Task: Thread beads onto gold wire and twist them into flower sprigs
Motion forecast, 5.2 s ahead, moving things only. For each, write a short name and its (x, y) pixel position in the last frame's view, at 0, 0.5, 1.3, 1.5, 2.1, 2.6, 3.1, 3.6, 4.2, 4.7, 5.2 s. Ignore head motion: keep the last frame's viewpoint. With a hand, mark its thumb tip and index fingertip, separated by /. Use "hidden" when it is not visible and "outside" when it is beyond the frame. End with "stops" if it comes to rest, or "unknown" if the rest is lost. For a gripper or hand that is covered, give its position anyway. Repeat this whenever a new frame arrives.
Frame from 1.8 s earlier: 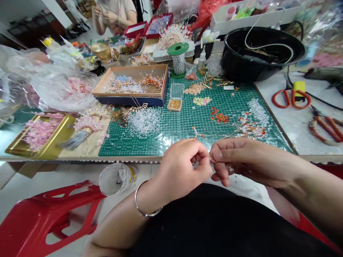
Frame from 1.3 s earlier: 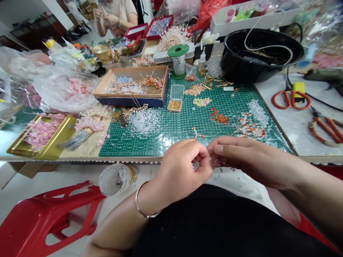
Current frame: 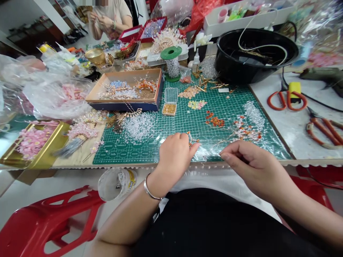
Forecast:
orange and clear bead sprig: (191, 139) (189, 132) (208, 149) (207, 148) (209, 165) (212, 171) (213, 172) (214, 179) (213, 183) (218, 184) (216, 181)
small beaded wire branch: (219, 154) (217, 157) (206, 160) (205, 158) hidden hidden hidden hidden hidden hidden hidden
left hand: (198, 145)/(188, 150) (184, 133)/(183, 135) (202, 161)/(204, 161) (201, 161)/(204, 161) (204, 171)/(202, 171) (210, 176)/(201, 175) (208, 176)/(201, 178) (211, 180)/(201, 179) (209, 175)/(205, 175) (212, 174)/(214, 171) (213, 174)/(210, 178)
right hand: (223, 154)/(224, 161) (221, 154)/(224, 164) (209, 157)/(209, 162) (207, 156)/(207, 161) (206, 164)/(209, 166) (208, 169)/(213, 177) (210, 169)/(215, 176) (209, 176)/(215, 182) (213, 176)/(212, 181) (218, 178)/(217, 184) (212, 181)/(218, 187)

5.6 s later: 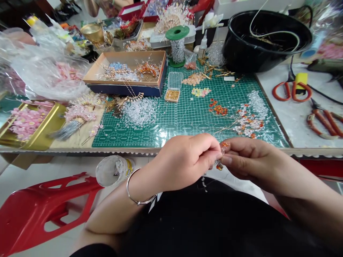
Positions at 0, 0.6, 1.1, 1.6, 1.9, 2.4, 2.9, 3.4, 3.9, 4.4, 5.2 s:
orange and clear bead sprig: (219, 161) (215, 145) (216, 134) (215, 164) (214, 163) (215, 166) (217, 164) (217, 160) (220, 149) (223, 152) (220, 183)
left hand: (218, 155)/(216, 161) (229, 157)/(213, 157) (217, 150)/(218, 158) (215, 156)/(207, 160) (216, 156)/(203, 155) (225, 163)/(211, 165) (226, 165)/(217, 160) (230, 169)/(218, 173) (226, 168)/(219, 177) (214, 160)/(205, 173) (223, 176)/(217, 181)
right hand: (219, 156)/(222, 166) (224, 137)/(222, 147) (218, 138)/(218, 142) (211, 165)/(219, 172) (212, 162)/(217, 169) (220, 163)/(223, 168) (225, 163)/(226, 165) (223, 160)/(225, 165) (226, 147)/(232, 154) (220, 154)/(225, 161) (226, 179)/(233, 187)

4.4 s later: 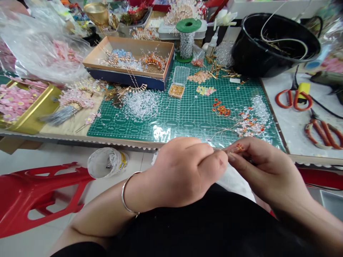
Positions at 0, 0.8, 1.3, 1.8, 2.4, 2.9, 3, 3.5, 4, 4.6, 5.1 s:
orange and clear bead sprig: (228, 151) (222, 182) (224, 159) (221, 153) (220, 179) (224, 151) (224, 142) (224, 148) (226, 172) (222, 166) (219, 154)
left hand: (221, 157)/(208, 170) (226, 175)/(219, 179) (231, 174)/(225, 185) (207, 173)/(206, 180) (224, 164)/(215, 160) (237, 163)/(223, 162) (232, 152)/(223, 157) (240, 160)/(226, 160) (218, 165)/(222, 167) (223, 166)/(214, 162) (217, 152)/(209, 155)
right hand: (223, 152)/(226, 160) (229, 178)/(235, 186) (233, 158)/(231, 160) (224, 157)/(228, 166) (226, 176)/(229, 182) (228, 152)/(233, 158) (232, 143)/(236, 152) (229, 148)/(231, 155) (226, 163)/(229, 171) (228, 157)/(232, 163) (246, 157)/(235, 147)

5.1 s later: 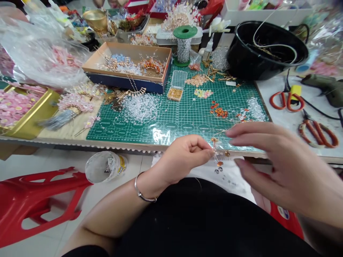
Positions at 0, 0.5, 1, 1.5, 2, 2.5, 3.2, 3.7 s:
orange and clear bead sprig: (219, 155) (213, 143) (215, 149) (216, 157) (216, 153) (217, 152) (215, 149) (227, 159)
left hand: (217, 153)/(209, 156) (205, 146)/(205, 149) (210, 150)/(206, 154) (212, 153)/(206, 159) (212, 152)/(207, 152) (211, 150)/(206, 154) (208, 145)/(202, 149) (216, 154)/(209, 158)
right hand: (245, 157)/(234, 147) (218, 152)/(219, 154) (217, 158)/(211, 143) (215, 161)/(198, 151) (216, 164)/(205, 145) (220, 146)/(218, 151) (215, 164)/(207, 134) (221, 155)/(223, 161)

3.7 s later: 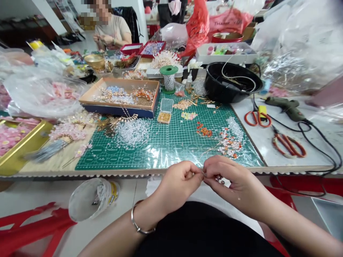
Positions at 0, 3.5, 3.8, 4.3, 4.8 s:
orange and clear bead sprig: (217, 178) (224, 146) stops
length of thin gold wire: hidden hidden (328, 180) (203, 203) (190, 184)
left hand: (203, 175)/(199, 180) (217, 179)/(221, 184) (269, 207)/(255, 200) (199, 208)/(195, 214) (183, 190)/(182, 197)

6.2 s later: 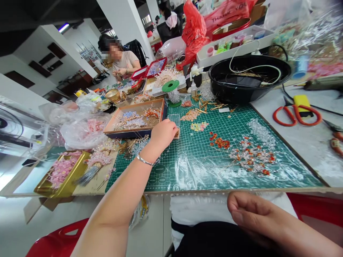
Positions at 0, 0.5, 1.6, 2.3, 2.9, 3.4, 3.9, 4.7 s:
length of thin gold wire: (229, 198) (242, 221) (237, 237) (233, 233) hidden hidden hidden hidden
tiny gold bead: hidden (225, 203) (230, 224) (227, 223) hidden hidden hidden hidden
left hand: (176, 128)/(175, 134) (223, 200)/(221, 208) (226, 218)/(229, 228) (227, 220)/(226, 222) (115, 208)/(113, 208) (168, 139)/(171, 140) (173, 131)/(174, 137) (175, 131)/(176, 133)
right hand: (226, 210)/(241, 223) (247, 234)/(258, 254) (243, 242)/outside (244, 242)/outside unknown

